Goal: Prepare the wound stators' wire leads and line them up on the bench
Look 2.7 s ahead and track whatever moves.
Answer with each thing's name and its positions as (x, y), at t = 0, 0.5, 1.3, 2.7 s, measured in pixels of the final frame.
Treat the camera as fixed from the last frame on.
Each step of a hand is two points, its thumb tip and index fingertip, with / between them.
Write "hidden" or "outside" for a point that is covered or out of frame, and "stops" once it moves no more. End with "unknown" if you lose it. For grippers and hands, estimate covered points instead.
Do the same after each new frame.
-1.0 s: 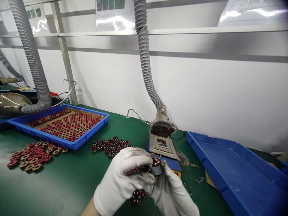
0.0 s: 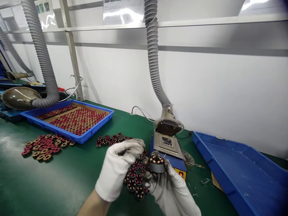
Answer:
black stator with copper windings: (157, 164) (154, 172) (159, 168) (153, 170)
left hand: (141, 155)/(145, 152) (140, 159)/(145, 157) (143, 169)/(154, 169) (142, 148)/(140, 140)
right hand: (166, 162)/(155, 156) (165, 166)/(151, 161) (167, 169)/(160, 155) (148, 174)/(159, 178)

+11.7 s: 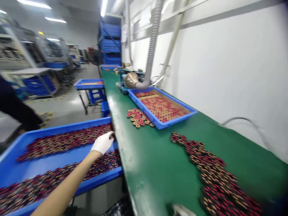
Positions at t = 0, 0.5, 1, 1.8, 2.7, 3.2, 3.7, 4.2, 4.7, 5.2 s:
left hand: (117, 138)/(116, 134) (196, 168)/(198, 162) unknown

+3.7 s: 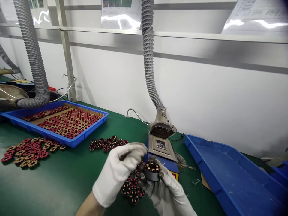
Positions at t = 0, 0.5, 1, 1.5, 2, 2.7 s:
black stator with copper windings: (152, 170) (153, 173) (159, 168) (156, 173) (159, 175) (159, 170)
left hand: (143, 161)/(150, 156) (148, 169)/(156, 166) (155, 182)/(161, 164) (142, 169)/(152, 167) (146, 168)/(154, 169) (145, 160)/(144, 147)
right hand: (160, 172)/(152, 157) (157, 170)/(152, 155) (169, 165)/(160, 159) (165, 173)/(159, 161) (168, 175)/(161, 163) (155, 175)/(167, 172)

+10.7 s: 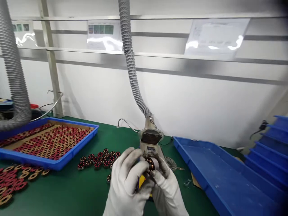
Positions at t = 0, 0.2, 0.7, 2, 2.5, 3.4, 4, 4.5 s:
black stator with copper windings: (149, 166) (162, 169) (150, 183) (141, 170) (137, 171) (134, 174) (141, 172) (139, 175)
left hand: (143, 176)/(146, 163) (144, 178)/(157, 161) (148, 188)/(152, 177) (131, 174)/(135, 160) (129, 169)/(131, 160) (122, 166)/(127, 163) (130, 176)/(135, 166) (129, 175)/(135, 171)
right hand: (151, 172)/(152, 155) (148, 180)/(152, 158) (154, 176)/(155, 177) (149, 170)/(142, 161) (145, 168)/(137, 166) (139, 172)/(137, 164) (146, 170)/(140, 164) (146, 175)/(142, 163)

